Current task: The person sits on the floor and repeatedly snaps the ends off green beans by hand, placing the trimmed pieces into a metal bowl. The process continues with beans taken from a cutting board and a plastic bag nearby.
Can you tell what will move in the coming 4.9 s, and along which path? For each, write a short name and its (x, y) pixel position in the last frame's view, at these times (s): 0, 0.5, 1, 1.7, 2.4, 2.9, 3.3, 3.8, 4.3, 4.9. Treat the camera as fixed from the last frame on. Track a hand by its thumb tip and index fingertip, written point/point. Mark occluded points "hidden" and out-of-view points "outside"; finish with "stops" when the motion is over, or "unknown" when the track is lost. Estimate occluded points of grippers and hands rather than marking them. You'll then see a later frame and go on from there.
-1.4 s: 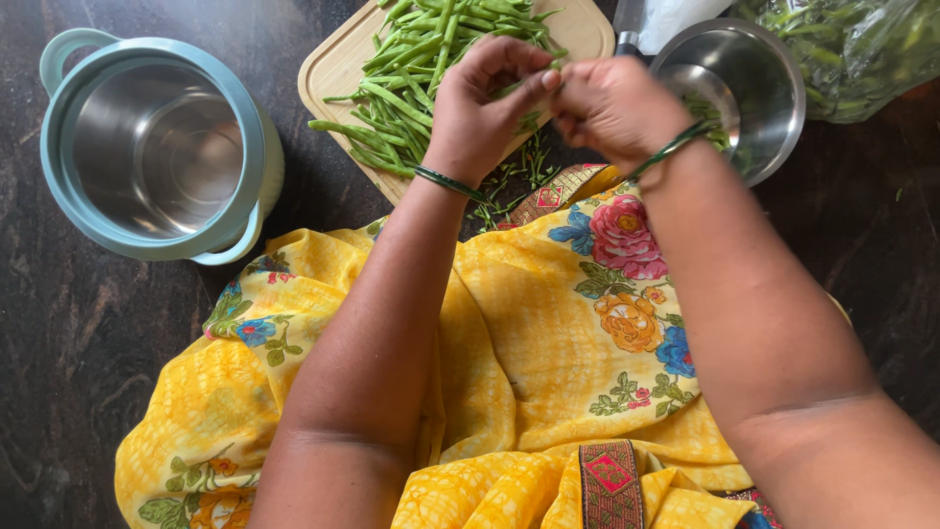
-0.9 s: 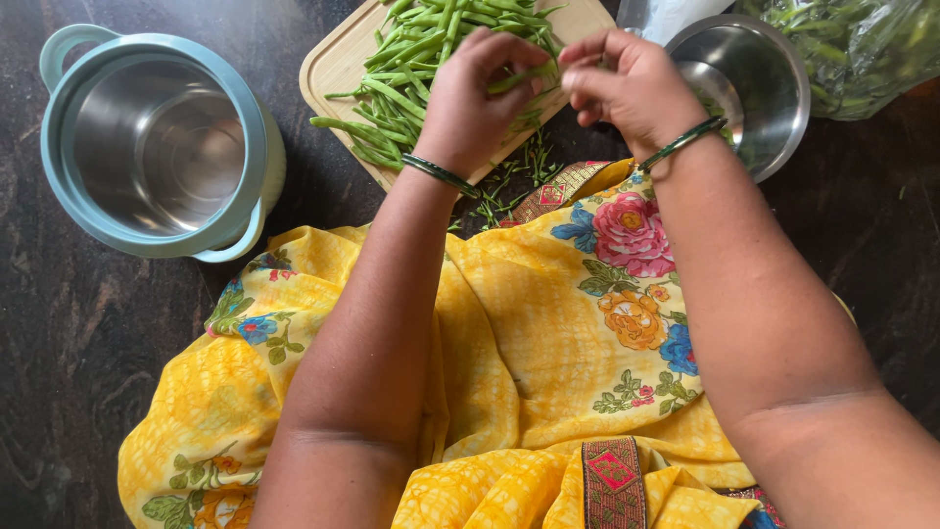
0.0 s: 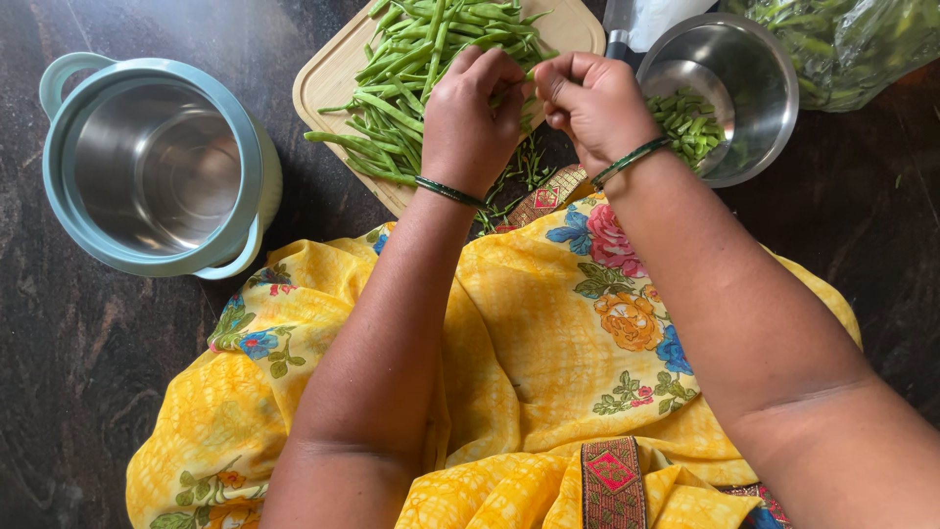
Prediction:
green bean: (526, 79) (516, 90) (522, 76) (536, 103) (537, 85) (539, 101) (519, 125) (509, 117) (523, 102) (532, 99)
left hand: (522, 87)/(511, 86) (525, 95)/(518, 84) (528, 81)/(523, 68) (535, 113)/(530, 106) (530, 95)/(527, 89) (533, 117)/(524, 106) (513, 127)/(509, 135) (490, 108)/(485, 124) (536, 114)/(514, 107) (504, 87)/(487, 82)
right hand: (536, 73)/(535, 78) (551, 82)/(547, 85) (531, 117)/(533, 118) (545, 104)/(544, 98) (557, 63)/(554, 66) (537, 113)/(539, 102) (524, 136)/(528, 122) (510, 122)/(512, 112) (542, 80)/(541, 78) (530, 89)/(523, 89)

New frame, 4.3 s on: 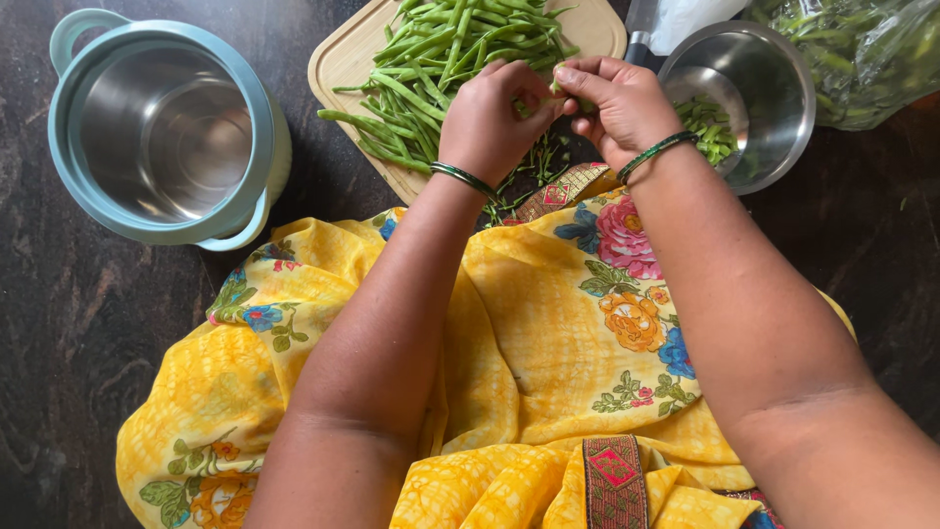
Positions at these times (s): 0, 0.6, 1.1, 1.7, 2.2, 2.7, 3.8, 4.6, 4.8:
green bean: hidden hidden hidden (576, 76) (556, 94) (578, 120) (555, 61) (552, 93) (538, 82)
left hand: (560, 107)/(538, 98) (531, 77)/(513, 71) (509, 114)/(521, 106) (564, 69)/(566, 68) (555, 100)/(541, 98) (528, 82)/(527, 91) (562, 68)/(549, 67) (550, 97)/(543, 87) (554, 82)/(542, 72)
right hand: (567, 74)/(566, 72) (555, 82)/(547, 81) (700, 78)/(702, 68) (566, 88)/(566, 69) (562, 105)/(563, 89) (551, 85)/(560, 78) (576, 57)/(577, 59) (569, 102)/(568, 93) (566, 76)/(568, 82)

